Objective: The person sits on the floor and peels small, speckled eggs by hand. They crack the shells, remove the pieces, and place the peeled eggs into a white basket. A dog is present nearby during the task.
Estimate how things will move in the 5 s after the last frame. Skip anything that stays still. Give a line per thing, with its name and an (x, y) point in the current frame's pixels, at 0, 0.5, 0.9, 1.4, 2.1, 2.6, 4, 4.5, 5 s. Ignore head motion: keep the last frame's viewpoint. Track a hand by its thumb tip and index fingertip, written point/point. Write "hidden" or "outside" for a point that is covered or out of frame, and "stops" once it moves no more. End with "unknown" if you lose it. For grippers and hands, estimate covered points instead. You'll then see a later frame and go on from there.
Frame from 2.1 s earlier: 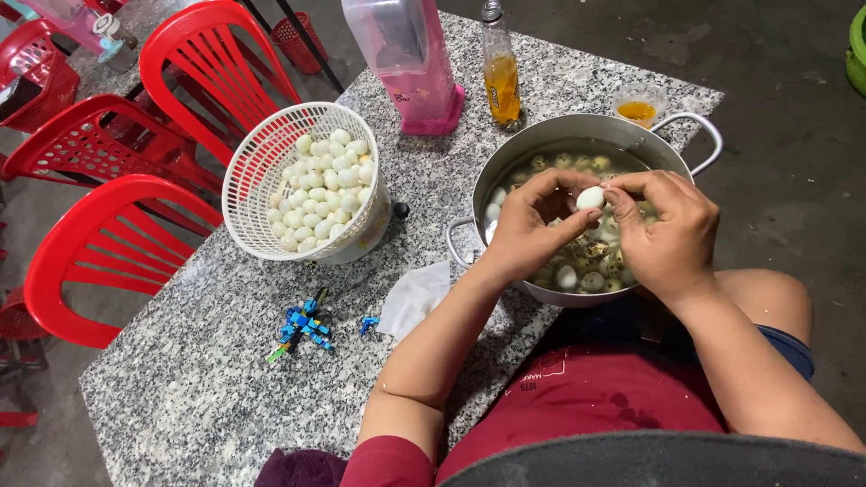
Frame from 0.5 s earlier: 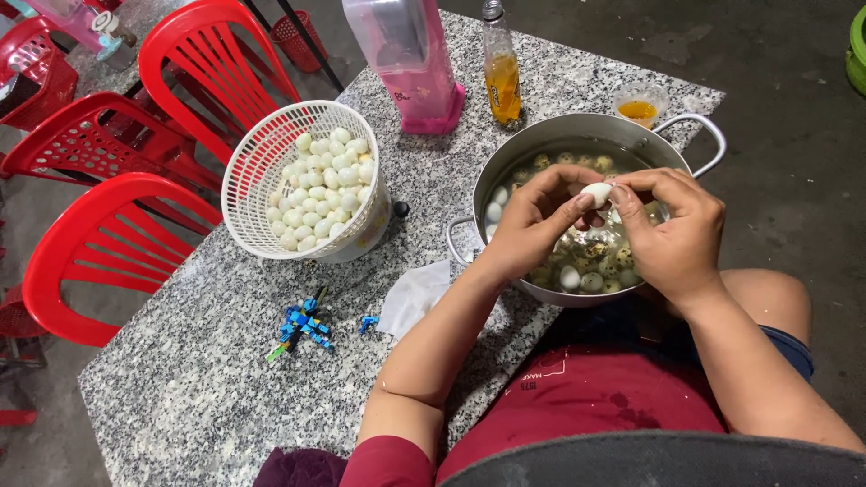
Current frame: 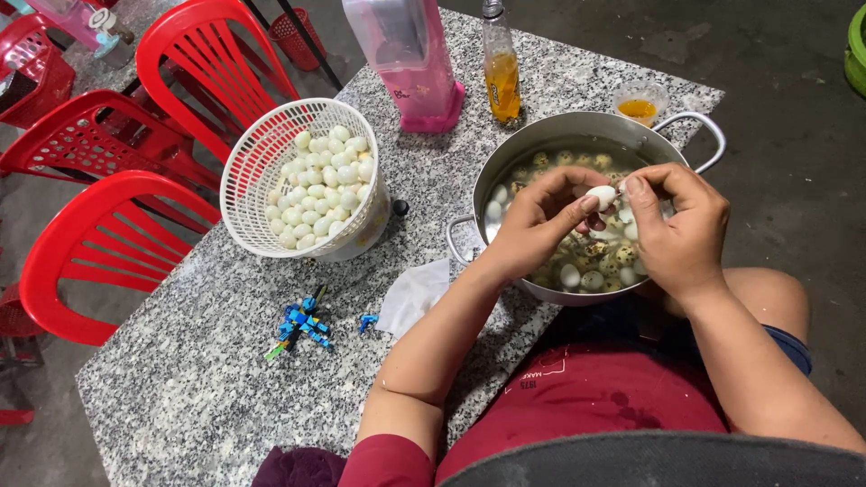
small quail egg: hidden hidden hidden hidden hidden hidden hidden (588, 179) (568, 291)
left hand: (595, 201)/(605, 187) (599, 205)/(606, 186) (591, 197)/(600, 183) (586, 192)/(591, 178) (556, 232)/(555, 226) (555, 244)/(557, 237) (575, 239)/(563, 225) (541, 204)/(552, 201) (554, 196)/(558, 192)
right hand: (634, 180)/(629, 186) (625, 184)/(622, 191) (612, 190)/(609, 185) (602, 198)/(608, 190) (585, 209)/(592, 205) (588, 256)/(592, 234) (590, 165)/(579, 160) (589, 193)/(594, 170) (568, 299)/(570, 296)

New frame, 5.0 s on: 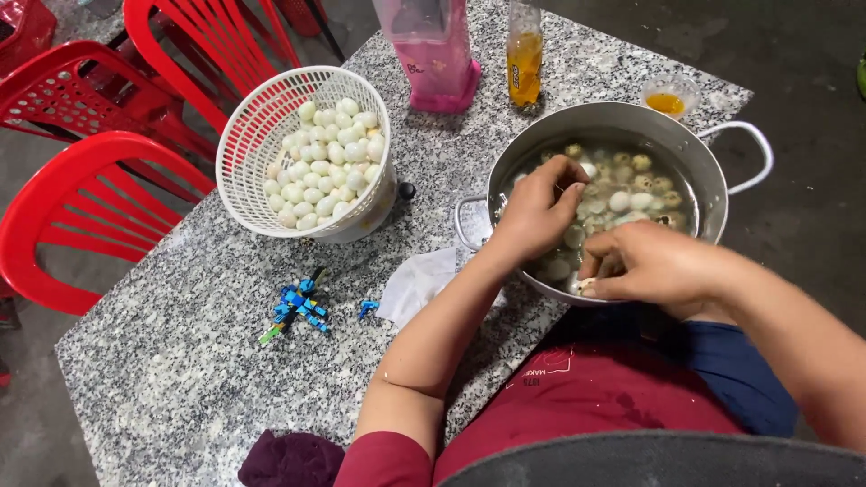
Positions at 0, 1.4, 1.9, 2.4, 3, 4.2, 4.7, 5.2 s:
small quail egg: (587, 285) (610, 190) (621, 194) (615, 191) (616, 194) (624, 195) (628, 196) (629, 189)
left hand: (580, 186)/(584, 182) (622, 206)/(610, 182) (629, 207)/(622, 185) (626, 203)/(621, 181) (628, 206)/(622, 187) (634, 208)/(628, 185) (630, 209)/(629, 185) (624, 202)/(635, 176)
right hand: (587, 294)/(589, 291) (632, 193)/(623, 188) (658, 190)/(654, 184) (636, 189)/(634, 181) (640, 191)/(641, 191) (643, 190)/(642, 185) (643, 189)/(641, 180) (656, 182)/(647, 179)

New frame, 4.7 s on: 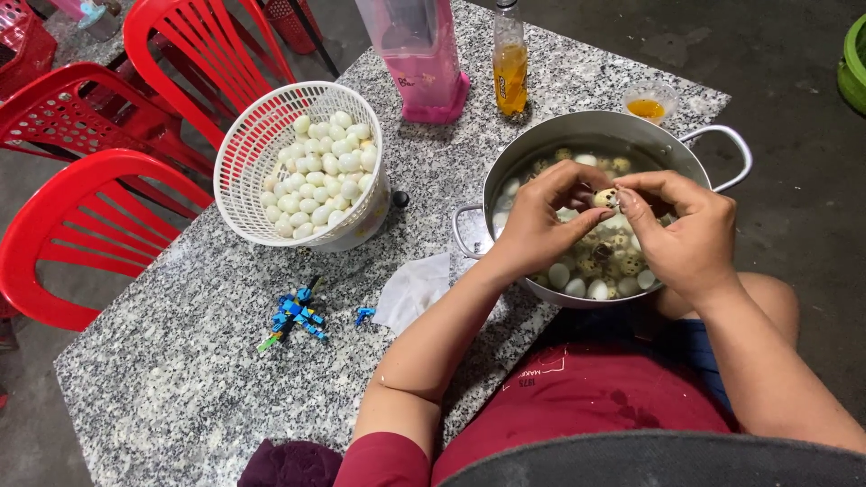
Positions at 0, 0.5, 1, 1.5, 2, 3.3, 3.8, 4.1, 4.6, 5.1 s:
left hand: (610, 211)/(608, 189) (604, 205)/(614, 180) (611, 212)/(612, 186) (609, 210)/(620, 183) (614, 212)/(618, 188) (619, 221)/(615, 196) (613, 210)/(624, 175) (610, 208)/(612, 182) stops
right hand: (622, 192)/(620, 184) (634, 185)/(626, 183) (622, 192)/(622, 194) (619, 197)/(627, 185) (635, 188)/(634, 190) (631, 200)/(627, 199) (653, 183)/(647, 185) (645, 187)/(639, 189) (635, 185)/(635, 185) (624, 187)/(622, 183)

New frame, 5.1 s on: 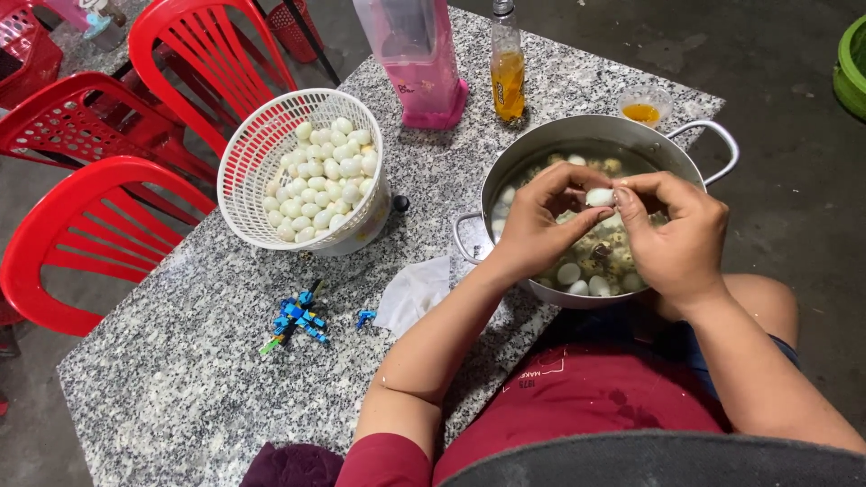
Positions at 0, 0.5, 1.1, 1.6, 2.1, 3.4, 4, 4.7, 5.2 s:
left hand: (609, 210)/(606, 188) (612, 211)/(617, 180) (610, 212)/(628, 185) (616, 213)/(618, 191) (617, 213)/(618, 193) (616, 210)/(605, 183) (611, 209)/(599, 193) (612, 206)/(609, 182) (613, 210)/(608, 184)
right hand: (621, 189)/(618, 185) (629, 184)/(628, 181) (656, 179)/(649, 193) (634, 191)/(627, 191) (636, 190)/(633, 194) (632, 188)/(633, 203) (619, 199)/(622, 194) (629, 191)/(630, 186) (618, 197)/(627, 191)

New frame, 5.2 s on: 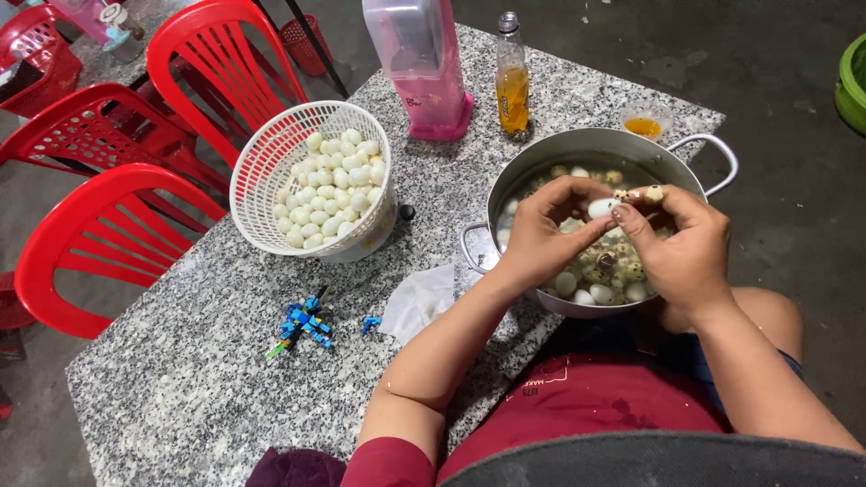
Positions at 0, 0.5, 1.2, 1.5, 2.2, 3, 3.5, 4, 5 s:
speckled quail egg: hidden hidden hidden hidden hidden hidden (605, 204) (571, 301) (620, 203)
left hand: (615, 221)/(609, 195) (610, 214)/(617, 191) (604, 215)/(608, 187) (583, 213)/(595, 200) (590, 202)/(590, 195) (592, 210)/(591, 199) (586, 204)/(587, 194) (589, 204)/(590, 197) (612, 218)/(615, 191)
right hand: (620, 208)/(628, 203) (647, 196)/(648, 194) (623, 203)/(627, 201) (622, 202)/(623, 205) (631, 232)/(610, 198) (601, 223)/(591, 198) (611, 203)/(592, 191) (566, 294)/(563, 299) (631, 188)/(632, 190)

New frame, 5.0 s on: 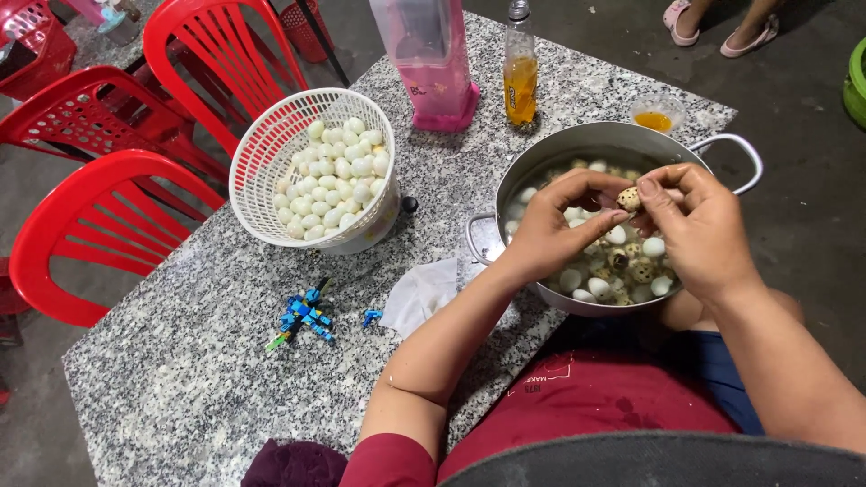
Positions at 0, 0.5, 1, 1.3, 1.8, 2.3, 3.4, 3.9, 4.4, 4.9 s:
speckled quail egg: (631, 199) (614, 194) (621, 196) (619, 191) (621, 198) (619, 198) (622, 204) (626, 210) (626, 209) (615, 208)
left hand: (622, 214)/(627, 187) (618, 210)/(612, 184) (621, 211)/(619, 182) (618, 202)/(623, 177) (620, 204)/(623, 189) (620, 209)/(603, 196) (622, 219)/(620, 195) (623, 224)/(623, 203) (625, 223)/(623, 201) (620, 216)/(614, 201)
right hand: (642, 184)/(643, 186) (632, 196)/(631, 190) (643, 194)/(641, 188) (634, 200)/(636, 186) (632, 207)/(634, 195) (633, 202)/(635, 191) (644, 196)/(636, 191) (639, 204)/(638, 191) (640, 205)/(632, 198) (631, 209)/(632, 200)

